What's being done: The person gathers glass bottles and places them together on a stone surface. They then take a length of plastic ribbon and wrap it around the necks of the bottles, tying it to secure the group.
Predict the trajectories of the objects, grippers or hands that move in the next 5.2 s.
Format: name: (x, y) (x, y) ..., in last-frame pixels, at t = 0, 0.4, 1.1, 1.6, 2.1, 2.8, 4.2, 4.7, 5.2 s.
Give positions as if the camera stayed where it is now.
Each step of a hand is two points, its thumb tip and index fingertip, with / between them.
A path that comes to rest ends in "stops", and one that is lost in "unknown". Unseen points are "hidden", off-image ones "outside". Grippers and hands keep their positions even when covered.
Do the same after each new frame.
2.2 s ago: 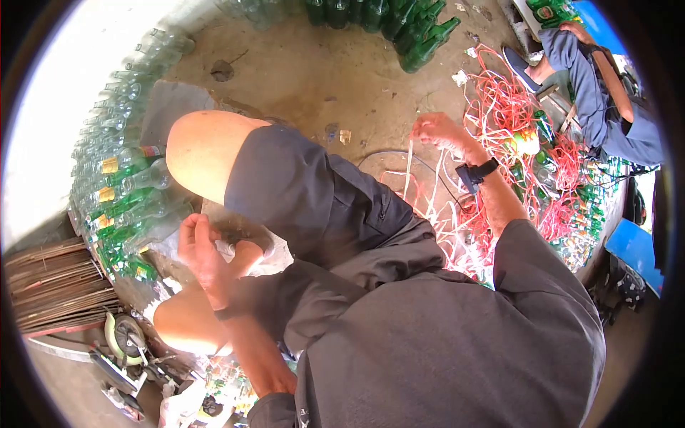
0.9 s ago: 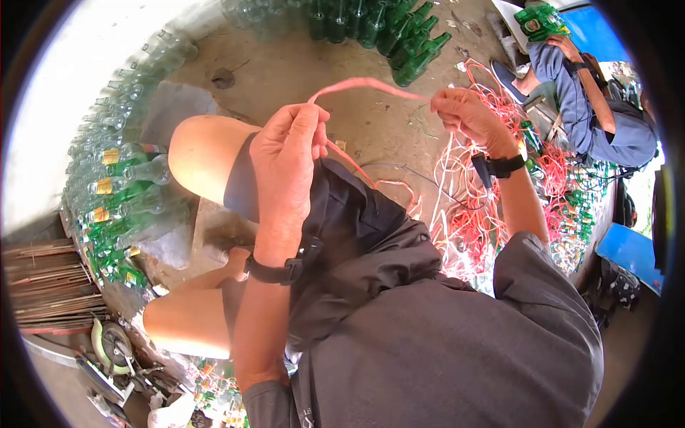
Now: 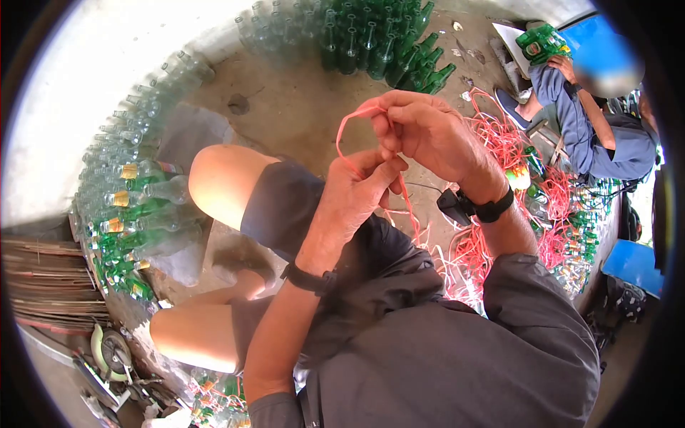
red plastic ribbon: (348, 117) (359, 121) (349, 132) (357, 90) (292, 121) (356, 130) (344, 107) (312, 125) (385, 126)
left hand: (401, 161)/(406, 171) (383, 152)/(381, 146) (273, 118)/(295, 120) (368, 140)/(372, 136) (246, 120)/(266, 129) (330, 132)/(339, 139) (377, 138)/(377, 136) (270, 118)/(287, 123) (397, 154)/(394, 143)
right hand: (396, 107)/(365, 113) (400, 123)/(374, 121) (401, 167)/(391, 174) (404, 186)/(397, 199) (429, 166)/(427, 182) (422, 151)/(419, 168) (412, 166)/(407, 185) (426, 171)/(426, 187) (414, 162)/(411, 181)

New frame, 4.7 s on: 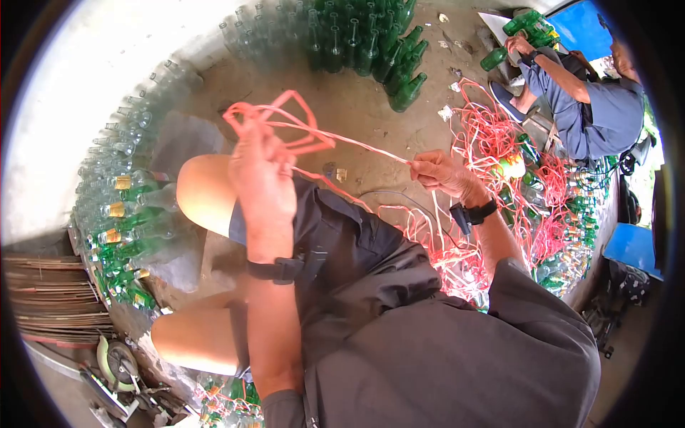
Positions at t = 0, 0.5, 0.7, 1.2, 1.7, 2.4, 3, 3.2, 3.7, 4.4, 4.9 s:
red plastic ribbon: (294, 125) (368, 121) (364, 128) (281, 106) (341, 112) (356, 128) (338, 83) (317, 103) (246, 168) (178, 248) (123, 259)
left hand: (251, 121)/(269, 125) (381, 148)/(378, 138) (369, 140)/(371, 146) (307, 113)/(314, 108) (350, 133)/(350, 136) (340, 147)/(340, 127) (359, 168)/(362, 167) (314, 188)/(328, 194) (281, 231)/(284, 226) (188, 306)/(204, 307) (129, 311)/(139, 309)
right hand: (413, 164)/(415, 180) (399, 155)/(398, 175) (399, 157)/(399, 174) (409, 163)/(408, 180) (397, 148)/(394, 160) (473, 81)/(449, 74) (369, 86)/(351, 74) (356, 92)/(344, 89) (247, 132)/(253, 125) (171, 178)/(180, 177) (125, 193)/(136, 185)

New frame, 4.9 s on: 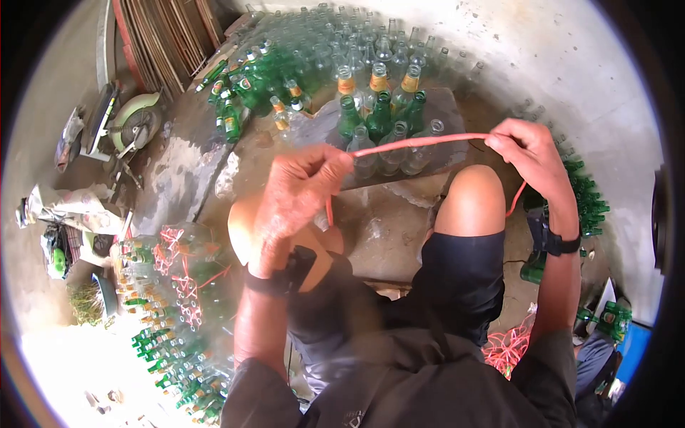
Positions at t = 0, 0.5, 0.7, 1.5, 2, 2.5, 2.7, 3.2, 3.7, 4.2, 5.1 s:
red plastic ribbon: (420, 141) (373, 46) (368, 55) (464, 162) (466, 170) (465, 154) (478, 166) (436, 153) (435, 145) (435, 138) (431, 176)
left hand: (347, 158)/(350, 170) (296, 57)/(299, 64) (301, 70)/(302, 78) (328, 125)/(328, 129) (330, 136)/(332, 140) (334, 151)/(337, 159) (336, 157)/(340, 165) (343, 173)/(349, 178) (372, 193)/(376, 194) (407, 190)/(410, 191) (437, 175)/(443, 176)
right hand: (493, 137)/(495, 145) (446, 54)/(450, 64) (426, 55)/(428, 63) (411, 110)/(412, 112) (421, 117)/(422, 124) (435, 130)/(437, 138) (437, 139)/(441, 147) (435, 161)/(440, 167) (443, 162)/(448, 168) (447, 160)/(448, 161) (447, 195)/(446, 198)

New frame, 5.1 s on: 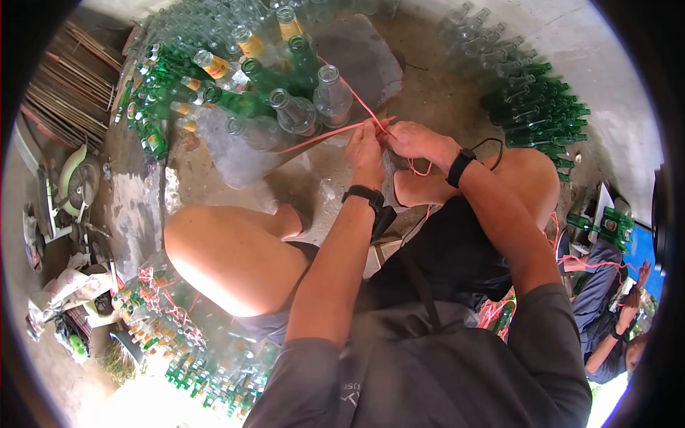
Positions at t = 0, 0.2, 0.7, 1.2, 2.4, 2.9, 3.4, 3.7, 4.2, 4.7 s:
red plastic ribbon: (364, 122) (370, 121) (367, 121) (366, 125) (357, 125) stops
left hand: (368, 120)/(377, 118) (369, 120)/(378, 118) (370, 121)/(375, 117) (366, 122)/(371, 122) (359, 125)/(354, 123) (363, 122)/(360, 118) (355, 120)/(362, 122) (356, 120)/(362, 125) (359, 121)/(361, 126) (355, 127)/(355, 129)
right hand: (389, 137)/(391, 140) (387, 136)/(388, 142) (385, 126)/(384, 136) (380, 115)/(378, 123) (381, 99)/(384, 111) (366, 100)/(368, 112) (361, 104)/(360, 115) (357, 113)/(357, 118) (366, 119)/(363, 124) (368, 112)/(370, 110)

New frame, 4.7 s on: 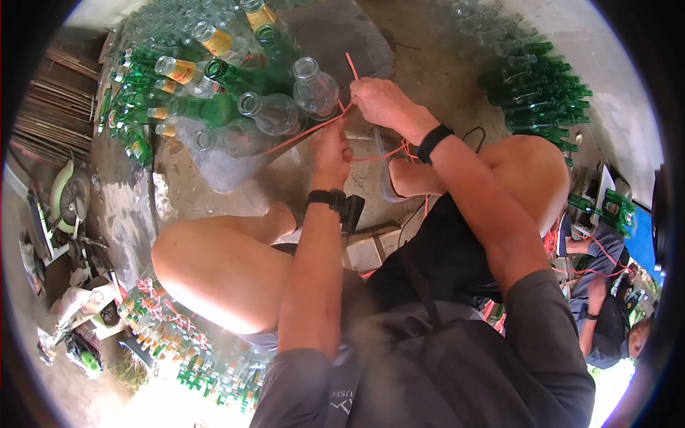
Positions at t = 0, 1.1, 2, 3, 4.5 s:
right hand: (357, 100)/(359, 98) (358, 91)/(357, 88) (351, 109)/(349, 106) (343, 108)/(345, 110) (342, 115)/(344, 122)

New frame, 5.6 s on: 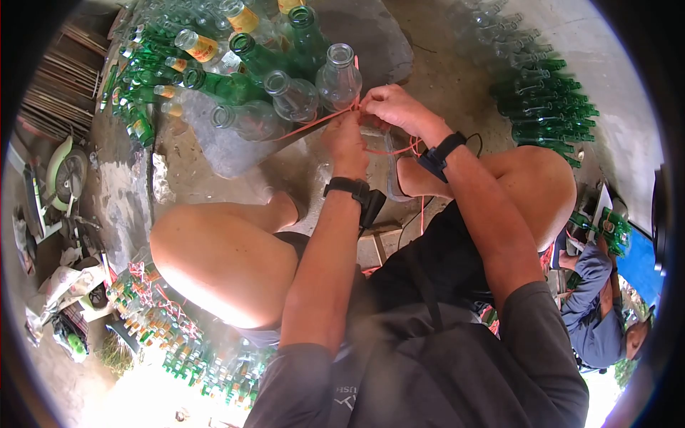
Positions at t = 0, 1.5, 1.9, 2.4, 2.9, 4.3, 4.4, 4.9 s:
left hand: (357, 109)/(356, 109) (363, 110)/(359, 113) (357, 113)/(357, 118) (345, 120)/(348, 126) (348, 121)/(351, 126) (203, 141)/(207, 122) (160, 122)/(156, 92) (229, 94)/(227, 76)
right hand: (364, 104)/(363, 110) (361, 105)/(367, 114) (360, 98)/(360, 107) (362, 88)/(360, 97) (359, 92)/(359, 100) (337, 24)/(321, 6) (331, 29)/(310, 5) (306, 56)/(297, 34)

